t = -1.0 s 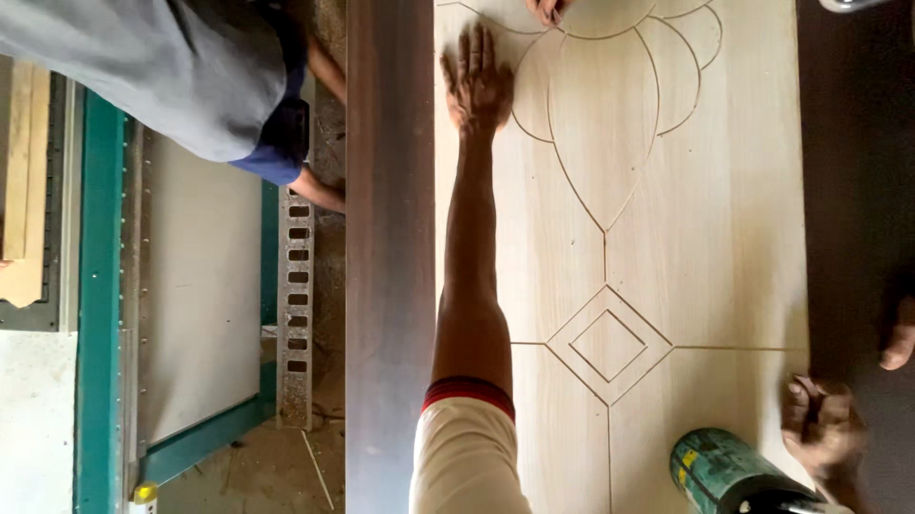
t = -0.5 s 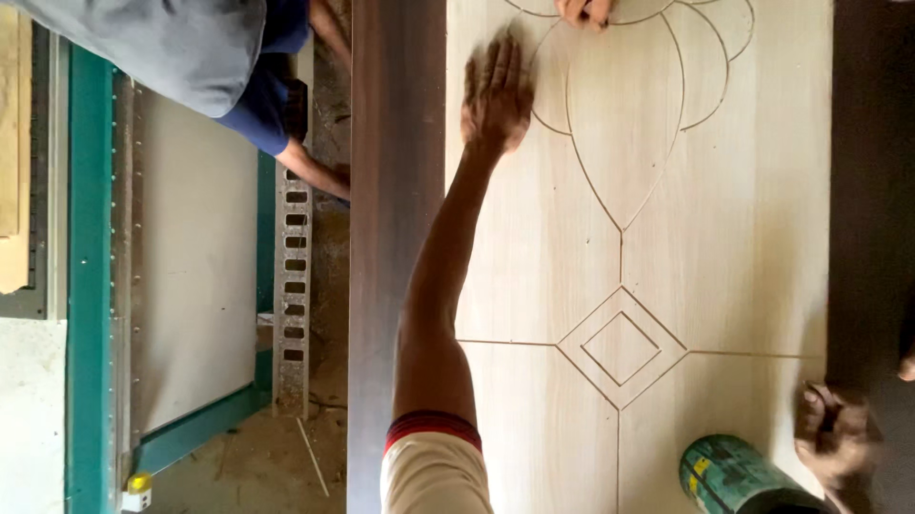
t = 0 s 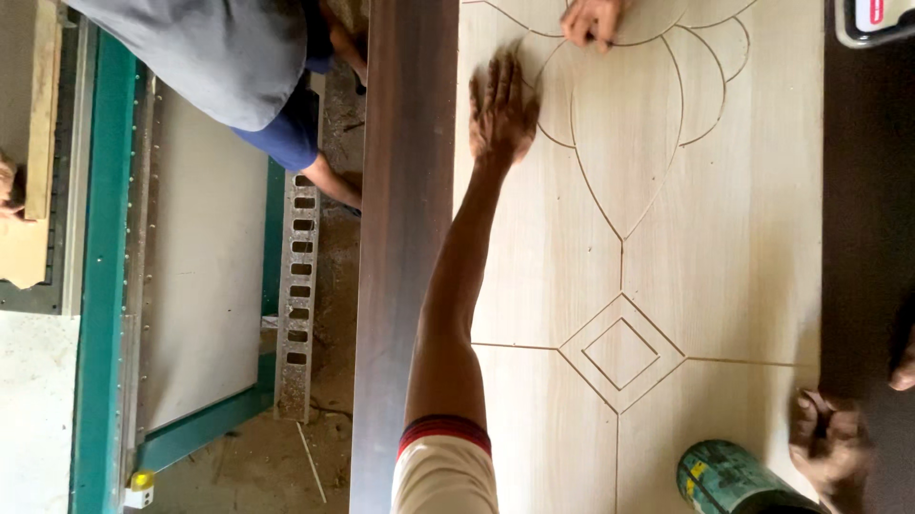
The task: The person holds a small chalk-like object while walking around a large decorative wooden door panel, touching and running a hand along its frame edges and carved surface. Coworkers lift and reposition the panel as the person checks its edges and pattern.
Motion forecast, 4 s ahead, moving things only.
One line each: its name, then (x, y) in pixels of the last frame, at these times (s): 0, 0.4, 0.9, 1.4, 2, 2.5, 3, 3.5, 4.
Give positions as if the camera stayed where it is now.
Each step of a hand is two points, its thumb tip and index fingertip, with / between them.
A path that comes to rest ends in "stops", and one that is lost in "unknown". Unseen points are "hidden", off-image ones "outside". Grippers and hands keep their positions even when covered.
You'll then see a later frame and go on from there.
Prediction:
small chalk-like piece: (816, 401) (821, 409) (838, 429) (838, 430) (809, 397) (782, 368) hidden hidden hidden
left hand: (537, 98)/(514, 57) (536, 71)/(517, 32) outside outside (612, 126)/(621, 85) (606, 281)/(617, 242) (530, 467)/(512, 428) (529, 493)/(506, 457) (529, 490)/(507, 455)
right hand: (806, 405)/(817, 405) (811, 407)/(812, 411) (825, 428)/(829, 433) (830, 427)/(837, 433) (800, 400)/(808, 408) (777, 372)/(783, 369) (848, 413)/(844, 406) (835, 431)/(837, 429) (834, 432)/(834, 430)

